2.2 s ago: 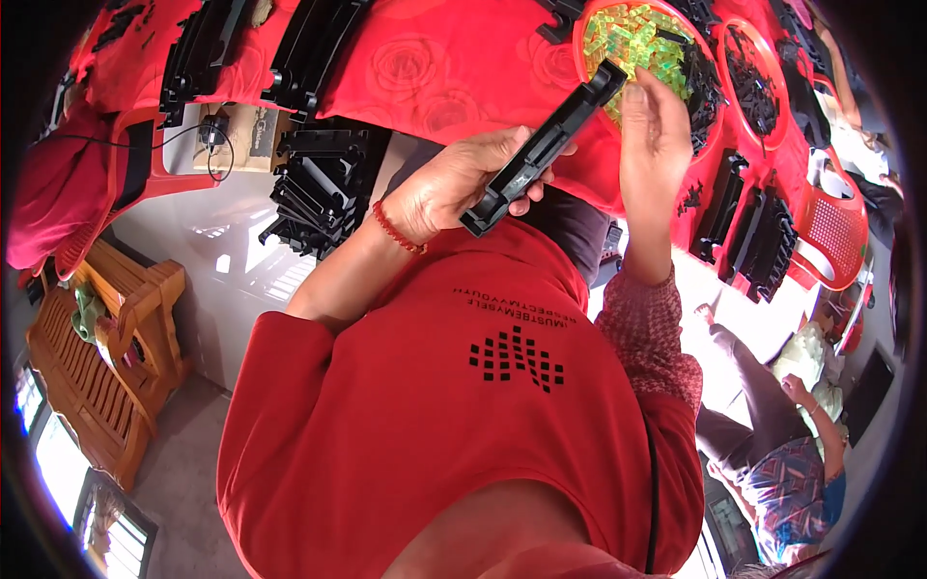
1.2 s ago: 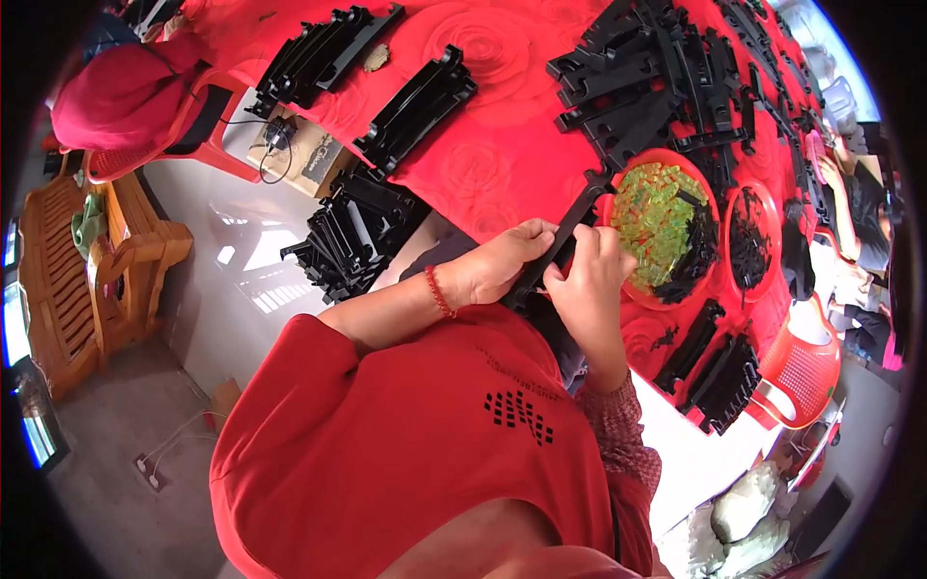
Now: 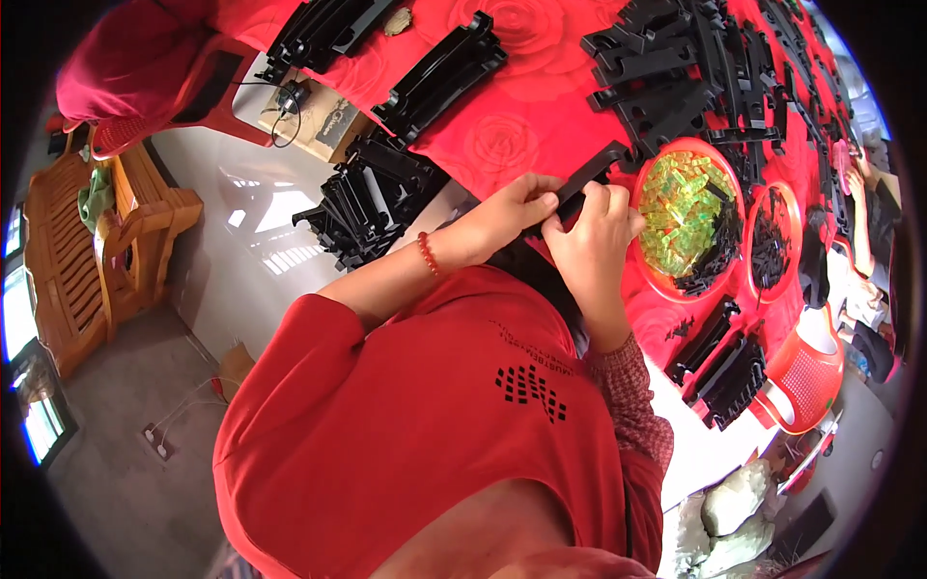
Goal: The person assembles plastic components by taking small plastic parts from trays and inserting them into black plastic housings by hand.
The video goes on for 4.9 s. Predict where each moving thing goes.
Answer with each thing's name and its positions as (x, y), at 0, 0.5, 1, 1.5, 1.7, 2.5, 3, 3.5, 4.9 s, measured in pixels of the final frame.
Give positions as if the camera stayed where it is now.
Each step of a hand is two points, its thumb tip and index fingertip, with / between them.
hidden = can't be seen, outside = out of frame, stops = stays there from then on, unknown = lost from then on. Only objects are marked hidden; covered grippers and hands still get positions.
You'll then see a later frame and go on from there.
long black plastic housing: (565, 197) (484, 120) (468, 87) (463, 84) (468, 82) (460, 85) stops
long black plastic housing: hidden hidden hidden hidden hidden (653, 40) (625, 44) (639, 57) (688, 149)
long black plastic housing: hidden hidden hidden hidden hidden outside (650, 4) (667, 7) (653, 61)
left hand: (559, 198)/(562, 190) (466, 180)/(465, 132) (435, 136)/(430, 104) (428, 126)/(427, 102) (424, 123)/(425, 98) (666, 42)/(634, 2) (637, 49)/(616, 8) (665, 47)/(649, 11) (633, 152)/(669, 126)
right hand: (558, 215)/(586, 192) (477, 134)/(504, 115) (532, 179)/(535, 151) (539, 186)/(533, 167) (538, 187)/(535, 170) (551, 215)/(546, 202) (550, 216)/(546, 202) (551, 217)/(546, 201) (665, 226)/(696, 210)

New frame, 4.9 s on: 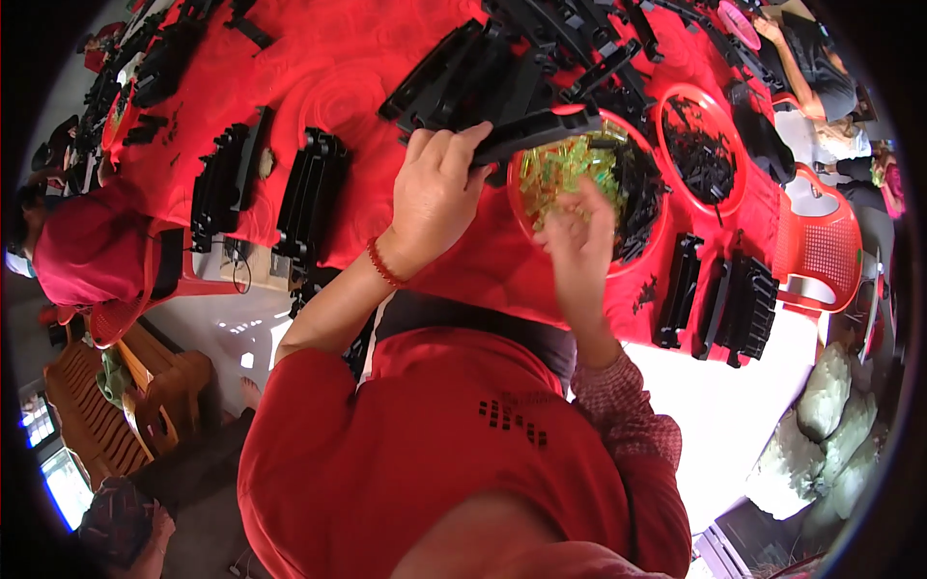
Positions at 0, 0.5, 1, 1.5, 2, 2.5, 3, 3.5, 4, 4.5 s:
long black plastic housing: (524, 133) (534, 215) (466, 233) (477, 251) (490, 250) (494, 250) (499, 251) stops
small yellow-green level vial: hidden hidden hidden hidden hidden (588, 204) (500, 246) hidden hidden hidden
left hand: (478, 170)/(486, 128) (484, 208)/(508, 181) (451, 220)/(479, 223) (456, 237)/(495, 238) (469, 236)/(495, 247) (474, 242)/(499, 247) (480, 245)/(507, 248) (481, 247)/(506, 247) (489, 258)/(507, 249) (488, 255)/(503, 244)
right hand: (550, 217)/(578, 181) (572, 244)/(581, 226) (517, 294)/(530, 268) (551, 198)/(576, 202) (552, 201)/(574, 195) (565, 196)/(580, 193) (511, 231)/(516, 223) (499, 238)/(507, 237) (507, 251)/(507, 249) (503, 249)/(508, 243)

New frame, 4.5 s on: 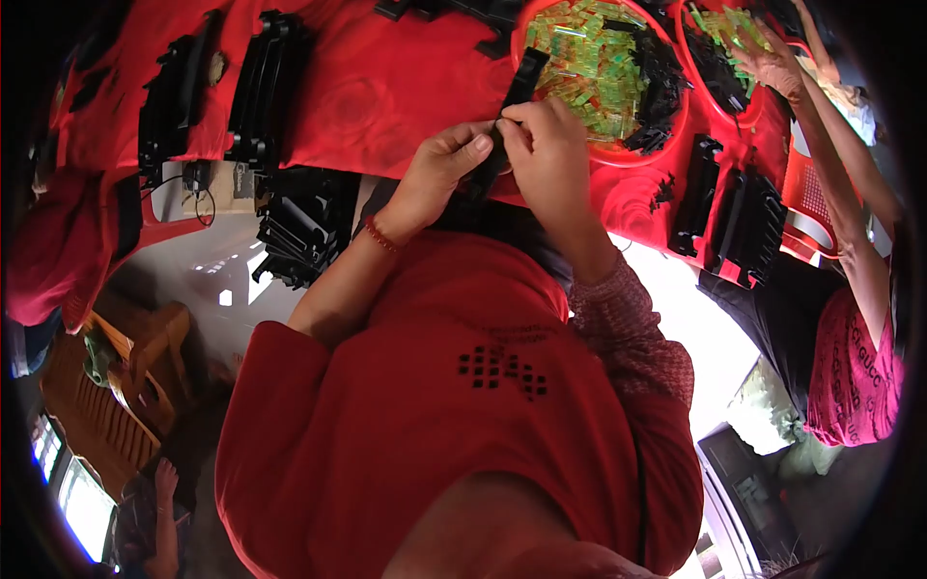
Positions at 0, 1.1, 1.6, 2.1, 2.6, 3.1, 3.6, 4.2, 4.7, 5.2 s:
long black plastic housing: (503, 127) (503, 134) (500, 128) (503, 128) (504, 131) (488, 134) (498, 133) (500, 139) (485, 138) (487, 158)
small yellow-green level vial: hidden hidden (497, 124) (493, 126) (489, 128) (485, 130) (491, 129) (485, 133) (479, 136) (481, 156)
left hand: (486, 134)/(501, 125) (493, 139)/(506, 127) (488, 135)/(504, 124) (489, 143)/(499, 107) (486, 144)/(497, 112) (464, 135)/(503, 110) (480, 145)/(496, 105) (482, 161)/(499, 115) (467, 146)/(486, 113) (469, 169)/(487, 133)
right hand: (504, 127)/(512, 120) (509, 127)/(509, 120) (515, 129)/(542, 97) (499, 129)/(513, 117) (492, 135)/(504, 120) (514, 131)/(499, 110) (485, 140)/(502, 116) (496, 135)/(510, 136) (610, 134)/(618, 115) (667, 112)/(676, 113)

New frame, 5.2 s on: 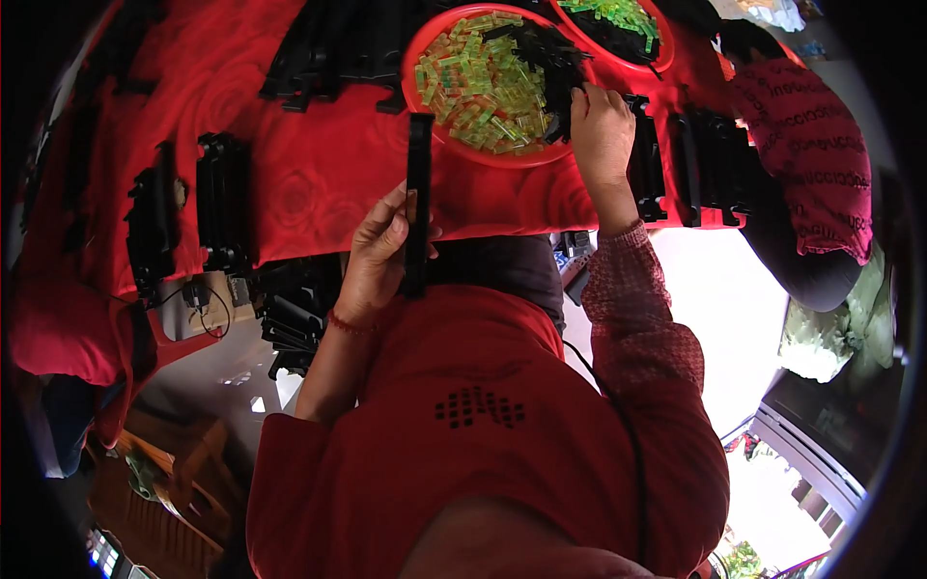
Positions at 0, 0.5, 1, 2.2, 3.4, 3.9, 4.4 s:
long black plastic housing: (417, 206) (430, 218) (443, 235) (454, 239) (453, 246) (456, 234) (450, 238)
small yellow-green level vial: (411, 206) (426, 219) (439, 233) (449, 237) hidden hidden hidden
small black plastic clip: hidden (582, 106) (510, 173) (473, 230) (452, 234) hidden hidden
left hand: (400, 221)/(414, 183) (409, 232)/(429, 195) (420, 243)/(445, 211) (424, 243)/(458, 227) (444, 245)/(456, 240) (453, 237)/(452, 238) (448, 235)/(445, 241)
right hand: (575, 91)/(586, 89) (586, 113)/(584, 100) (532, 177)/(522, 162) (486, 222)/(484, 204) (454, 227)/(461, 225) (456, 224)/(461, 224) (463, 227)/(462, 216)

